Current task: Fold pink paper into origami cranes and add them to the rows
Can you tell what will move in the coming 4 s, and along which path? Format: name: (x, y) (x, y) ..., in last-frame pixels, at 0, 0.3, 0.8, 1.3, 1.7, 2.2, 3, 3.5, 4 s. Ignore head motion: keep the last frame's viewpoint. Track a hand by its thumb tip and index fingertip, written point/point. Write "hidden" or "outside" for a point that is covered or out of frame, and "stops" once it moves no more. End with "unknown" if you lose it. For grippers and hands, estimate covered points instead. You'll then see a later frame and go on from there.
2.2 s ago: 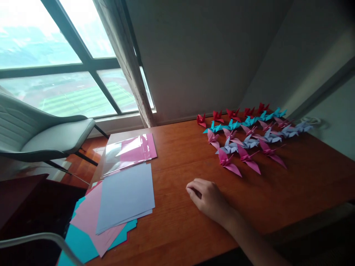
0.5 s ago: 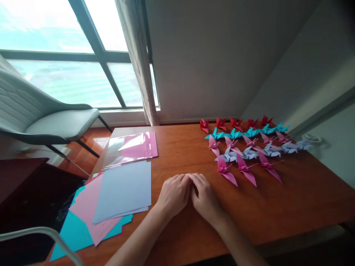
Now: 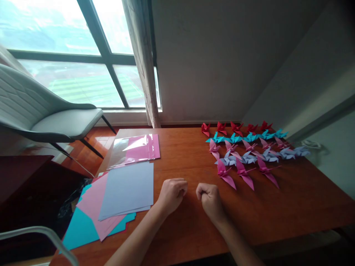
bright pink square paper sheet: (143, 148) (143, 148) (143, 148) (143, 148) (143, 148) (147, 147) (177, 170) (179, 170) (181, 170)
left hand: (179, 193)/(182, 198) (180, 191)/(184, 198) (181, 192)/(185, 199) (182, 189)/(187, 197) (173, 170)/(173, 160) (172, 168)/(168, 158) (188, 186)/(193, 183) (180, 179)/(177, 166) (180, 182)/(181, 169)
right hand: (203, 197)/(202, 201) (203, 198)/(203, 203) (200, 196)/(199, 202) (199, 197)/(196, 203) (198, 197)/(194, 203) (198, 197)/(193, 202) (204, 188)/(194, 181) (192, 191)/(189, 174) (191, 184)/(184, 171)

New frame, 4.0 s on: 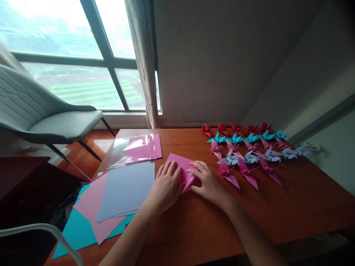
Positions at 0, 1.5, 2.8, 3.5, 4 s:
bright pink square paper sheet: (182, 171) (187, 173) (191, 178) stops
left hand: (181, 182)/(183, 169) (183, 173)/(184, 177) (182, 178)/(186, 179) (182, 184)/(185, 186) (183, 184)/(186, 184)
right hand: (192, 185)/(186, 171) (197, 173)/(197, 182) (201, 173)/(197, 171) (194, 168)/(188, 159) (195, 167)/(193, 165)

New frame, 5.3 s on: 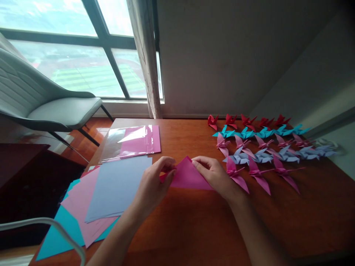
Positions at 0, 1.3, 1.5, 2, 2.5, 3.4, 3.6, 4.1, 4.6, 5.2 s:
bright pink square paper sheet: (188, 176) (184, 193) (185, 193) (185, 194) (187, 195) (189, 193) (196, 192) (188, 186) (189, 186) (188, 205)
left hand: (172, 171)/(175, 168) (182, 176)/(183, 180) (183, 176)/(183, 181) (183, 177)/(183, 181) (184, 179)/(185, 184) (180, 178)/(183, 175) (190, 200)/(194, 193) (198, 217)/(196, 194) (202, 218)/(197, 195) (184, 189)/(183, 198)
right hand: (192, 162)/(188, 167) (188, 176)/(186, 179) (188, 176)/(186, 180) (187, 177)/(185, 179) (189, 176)/(188, 179) (190, 177)/(188, 180) (190, 177)/(188, 180) (192, 175)/(190, 179) (193, 176)/(191, 179) (188, 186)/(188, 189)

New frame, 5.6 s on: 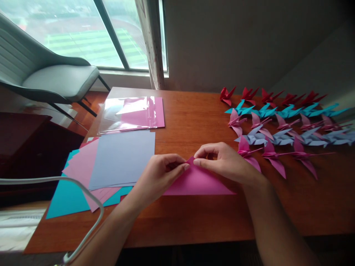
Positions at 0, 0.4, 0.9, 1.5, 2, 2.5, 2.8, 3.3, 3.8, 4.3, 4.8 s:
bright pink square paper sheet: (193, 181) (194, 182) (194, 181) (195, 179) (195, 179) (195, 179) (196, 179) (197, 180) (196, 171) (194, 178) (196, 179)
left hand: (191, 166)/(189, 173) (190, 166)/(190, 172) (190, 166)/(189, 170) (186, 163)/(187, 165) (186, 162)/(189, 161) (187, 164)/(193, 168) (189, 170)/(198, 170) (190, 177)/(198, 172) (195, 191)/(200, 176) (190, 175)/(196, 176) (189, 173)/(193, 173)
right hand: (194, 162)/(193, 166) (195, 163)/(194, 166) (198, 162)/(196, 167) (196, 160)/(195, 164) (194, 160)/(195, 163) (195, 159)/(192, 162) (195, 159)/(192, 163) (199, 173)/(200, 178) (203, 180)/(200, 181) (202, 180)/(201, 181) (201, 172)/(199, 174)

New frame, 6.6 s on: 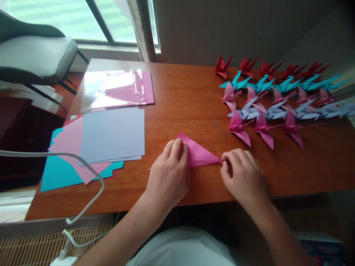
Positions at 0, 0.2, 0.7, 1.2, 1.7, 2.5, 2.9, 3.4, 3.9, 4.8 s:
left hand: (185, 162)/(188, 147) (184, 162)/(188, 147) (184, 162)/(189, 149) (184, 163)/(186, 153) (185, 158)/(187, 147) (184, 158)/(187, 149) (183, 163)/(188, 145) (184, 163)/(187, 146) (185, 161)/(187, 146) (175, 167)/(185, 146)
right hand: (227, 163)/(222, 162) (226, 165)/(217, 156) (201, 163)/(190, 149) (203, 176)/(194, 162) (204, 178)/(194, 164) (205, 180)/(193, 163) (204, 180)/(193, 163) (205, 184)/(193, 166) (228, 185)/(219, 165) (203, 179)/(191, 163)

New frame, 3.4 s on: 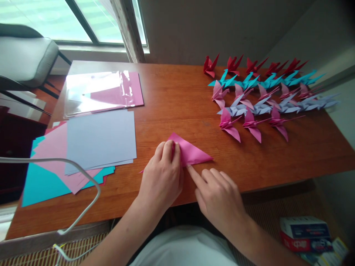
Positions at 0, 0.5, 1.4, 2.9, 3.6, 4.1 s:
bright pink square paper sheet: (185, 153) (185, 154) (183, 153) (177, 156) stops
left hand: (177, 164)/(179, 146) (178, 162)/(180, 146) (168, 168)/(177, 146) (194, 209)/(184, 170) (192, 210)/(189, 171) unknown
right hand: (200, 183)/(187, 166) (221, 181)/(212, 162) (197, 178)/(184, 163) (207, 194)/(212, 166) (196, 169)/(198, 150) (191, 167)/(195, 148)

